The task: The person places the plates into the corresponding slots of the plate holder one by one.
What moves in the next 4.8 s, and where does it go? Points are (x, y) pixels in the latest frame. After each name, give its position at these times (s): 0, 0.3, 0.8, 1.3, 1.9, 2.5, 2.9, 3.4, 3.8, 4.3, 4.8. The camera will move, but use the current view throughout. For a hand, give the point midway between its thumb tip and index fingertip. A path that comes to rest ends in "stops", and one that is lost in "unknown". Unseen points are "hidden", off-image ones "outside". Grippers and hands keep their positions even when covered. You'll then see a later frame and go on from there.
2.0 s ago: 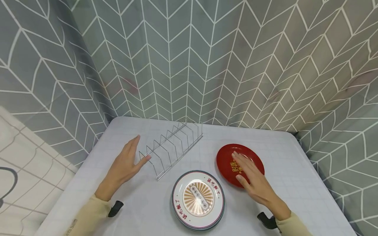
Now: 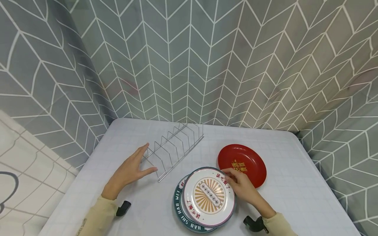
white plate with orange sunburst: (209, 196) (211, 195) (216, 176) (208, 150) (197, 137) (182, 136) (175, 139) (166, 142) (162, 145) (160, 149) (160, 149)
right hand: (222, 178) (225, 175) (229, 162) (222, 138) (209, 124) (192, 123) (184, 127) (174, 131) (168, 135) (165, 142) (164, 142)

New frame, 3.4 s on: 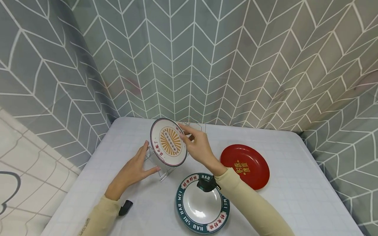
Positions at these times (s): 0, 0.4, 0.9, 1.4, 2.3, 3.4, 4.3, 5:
white plate with orange sunburst: (169, 142) (165, 145) (162, 149) stops
white plate with wide teal lettered rim: (203, 203) (203, 203) (203, 203) (203, 203) (203, 203) (203, 202) (208, 200) (217, 194)
right hand: (177, 131) (171, 136) (168, 142) (167, 142) (216, 171) (219, 192) (225, 188) (236, 181)

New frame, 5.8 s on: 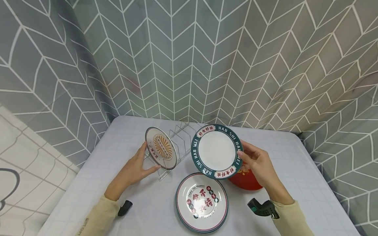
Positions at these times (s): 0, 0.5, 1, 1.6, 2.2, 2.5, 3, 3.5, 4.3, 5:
white plate with wide teal lettered rim: (217, 151) (202, 129) (187, 128) (177, 136) (174, 140) stops
right hand: (236, 147) (219, 123) (200, 121) (186, 129) (179, 136) (177, 137) (176, 138) (177, 137) (201, 163) (216, 187)

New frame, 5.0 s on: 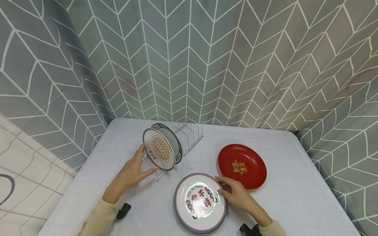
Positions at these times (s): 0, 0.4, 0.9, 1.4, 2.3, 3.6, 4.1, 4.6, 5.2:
white plate with red characters and colored circles: (200, 202) (200, 202) (202, 202) (211, 199) (217, 188) (208, 125) (189, 126) (180, 132) (176, 134)
right hand: (214, 187) (216, 189) (217, 189) (225, 183) (234, 176) (226, 117) (202, 116) (189, 121) (180, 127)

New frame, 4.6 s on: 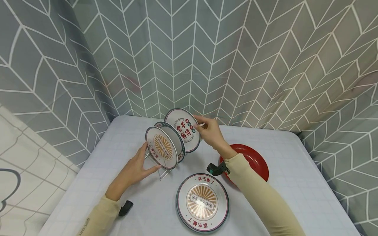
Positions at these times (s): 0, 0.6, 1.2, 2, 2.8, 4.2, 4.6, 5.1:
white plate with orange sunburst: (203, 202) (203, 202) (203, 202) (203, 202) (203, 202) (203, 201) (211, 195) (216, 187)
right hand: (192, 120) (183, 126) (182, 128) (192, 140) (215, 174) (217, 186) (223, 178) (231, 174)

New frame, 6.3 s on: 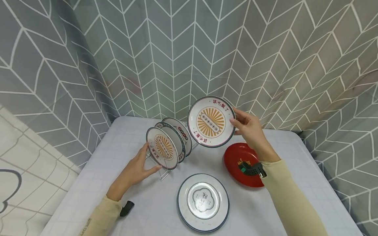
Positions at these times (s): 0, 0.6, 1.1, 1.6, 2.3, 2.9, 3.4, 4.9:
white plate with orange sunburst: (211, 122) (197, 124) (188, 127) stops
blue-rimmed white plate with flower outline: (203, 201) (203, 201) (203, 201) (203, 201) (203, 201) (203, 201) (203, 201) (206, 193)
right hand: (231, 113) (210, 115) (197, 119) (190, 124) (193, 125) (210, 166) (218, 185) (221, 178)

